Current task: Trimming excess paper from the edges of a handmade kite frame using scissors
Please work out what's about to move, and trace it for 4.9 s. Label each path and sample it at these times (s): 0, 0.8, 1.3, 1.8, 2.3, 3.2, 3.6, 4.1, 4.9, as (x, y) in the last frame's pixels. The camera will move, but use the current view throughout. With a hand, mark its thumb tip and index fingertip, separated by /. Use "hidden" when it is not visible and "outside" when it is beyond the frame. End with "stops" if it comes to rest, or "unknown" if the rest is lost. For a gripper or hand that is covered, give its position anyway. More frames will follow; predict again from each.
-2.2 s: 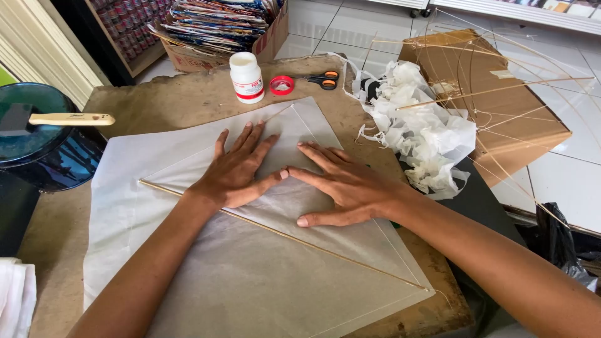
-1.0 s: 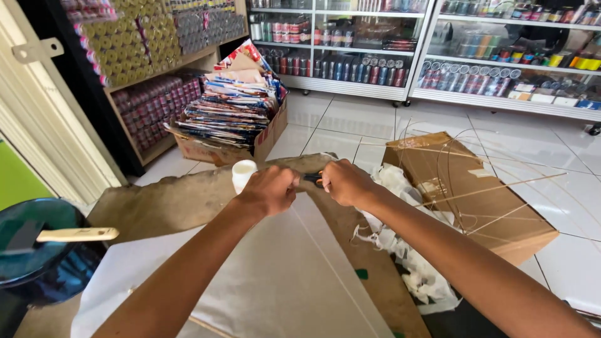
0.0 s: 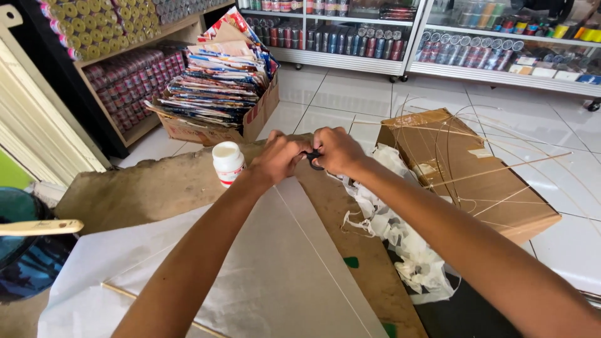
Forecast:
black-handled scissors: (313, 157) (338, 288) (343, 310) (344, 304) (346, 295) (346, 281) (344, 281) (343, 287) (348, 288)
white paper kite with bamboo frame: (225, 296) (218, 313) (209, 305) (208, 306) (214, 307) (229, 308) (224, 308) (221, 308) (217, 308)
left hand: (305, 156)/(309, 155) outside/(334, 302) outside/(334, 309) outside/(333, 291) outside/(328, 286) (296, 309)/(292, 246) (315, 309)/(320, 251) (316, 303)/(323, 255) (329, 319)/(334, 260)
right hand: (313, 162)/(315, 149) (357, 319)/(343, 281) (356, 336)/(350, 314) (357, 331)/(351, 316) (353, 326)/(349, 306) (358, 313)/(351, 283) (359, 316)/(353, 280) (356, 320)/(352, 285) (350, 315)/(346, 291)

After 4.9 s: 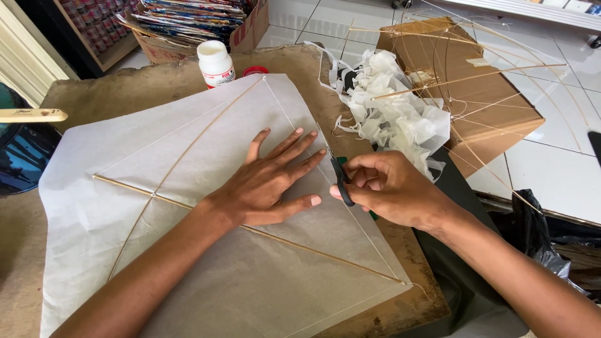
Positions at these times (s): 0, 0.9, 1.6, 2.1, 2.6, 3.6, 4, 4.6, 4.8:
black-handled scissors: (337, 170) (342, 166) (353, 149) (339, 175) (341, 169) (289, 139) (280, 141) (291, 131) (297, 125)
white paper kite with bamboo frame: (214, 215) (217, 218) (221, 217) (220, 216) (223, 219) (208, 247) (214, 248) (225, 240) (236, 233)
left hand: (319, 202)/(325, 155) (317, 166)/(329, 156) (299, 156)/(304, 136) (234, 170)/(230, 151) (231, 190)/(217, 173) (195, 189)/(189, 193) (228, 148)/(228, 142) (249, 131)/(244, 130) (255, 127)/(249, 127)
right hand: (338, 193)/(335, 178) (348, 198)/(348, 169) (364, 176)/(359, 148) (360, 194)/(348, 170) (358, 187)/(348, 165) (299, 155)/(291, 135) (298, 151)/(286, 132) (307, 144)/(296, 123) (313, 140)/(303, 118)

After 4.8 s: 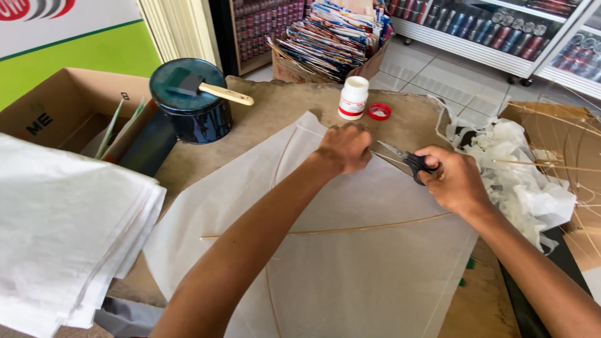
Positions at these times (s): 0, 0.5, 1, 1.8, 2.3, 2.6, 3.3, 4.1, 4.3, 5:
black-handled scissors: (408, 161) (406, 159) (433, 140) (418, 135) (420, 139) (426, 139) (432, 136) (433, 136) (430, 135) (434, 149)
white paper kite with bamboo frame: (321, 232) (326, 237) (328, 240) (310, 243) (306, 246) stops
left hand: (371, 151)/(363, 149) (363, 154)/(354, 152) (371, 147)/(367, 144) (351, 153)/(347, 152) (361, 153)/(360, 153) (373, 156)/(371, 157) (380, 161)/(383, 159) (386, 174)/(384, 166) (389, 180)/(386, 168) (382, 167)/(385, 166)
right hand: (420, 177)/(417, 156) (416, 178)/(412, 157) (424, 159)/(430, 141) (403, 149)/(412, 134) (405, 152)/(414, 139) (409, 150)/(416, 138) (415, 148)/(420, 137) (416, 149)/(424, 136) (416, 150)/(422, 135) (418, 164)/(427, 153)

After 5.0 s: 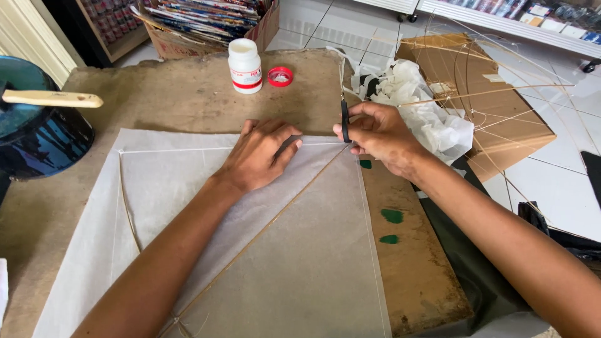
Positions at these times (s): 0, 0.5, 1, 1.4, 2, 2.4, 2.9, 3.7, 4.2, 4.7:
black-handled scissors: (344, 111) (336, 119) (337, 118) (335, 114) (331, 122) (335, 131) (337, 123) (345, 137) (336, 136) (340, 133)
left hand: (297, 144)/(300, 140) (297, 145)/(299, 138) (302, 148)/(304, 135) (308, 152)/(306, 140) (319, 173)/(306, 138) stops
right hand: (332, 131)/(338, 116) (331, 138)/(334, 123) (334, 135)/(333, 120) (328, 136)/(331, 116) (331, 147)/(329, 122) (347, 152)/(336, 129) (345, 147)/(336, 120) (365, 150)/(355, 127) (361, 146)/(346, 127) (365, 146)/(351, 127)

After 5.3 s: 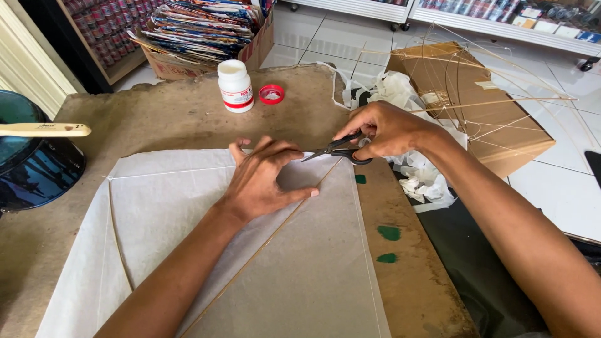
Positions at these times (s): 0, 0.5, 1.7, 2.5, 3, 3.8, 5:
white paper kite with bamboo frame: (235, 277) (233, 279) (233, 280) (231, 282) (230, 284) stops
right hand: (356, 157)/(338, 139) (362, 157)/(343, 144) (355, 161)/(338, 145) (354, 166)/(337, 146) (347, 168)/(333, 146) (347, 170)/(330, 146) (354, 162)/(340, 138)

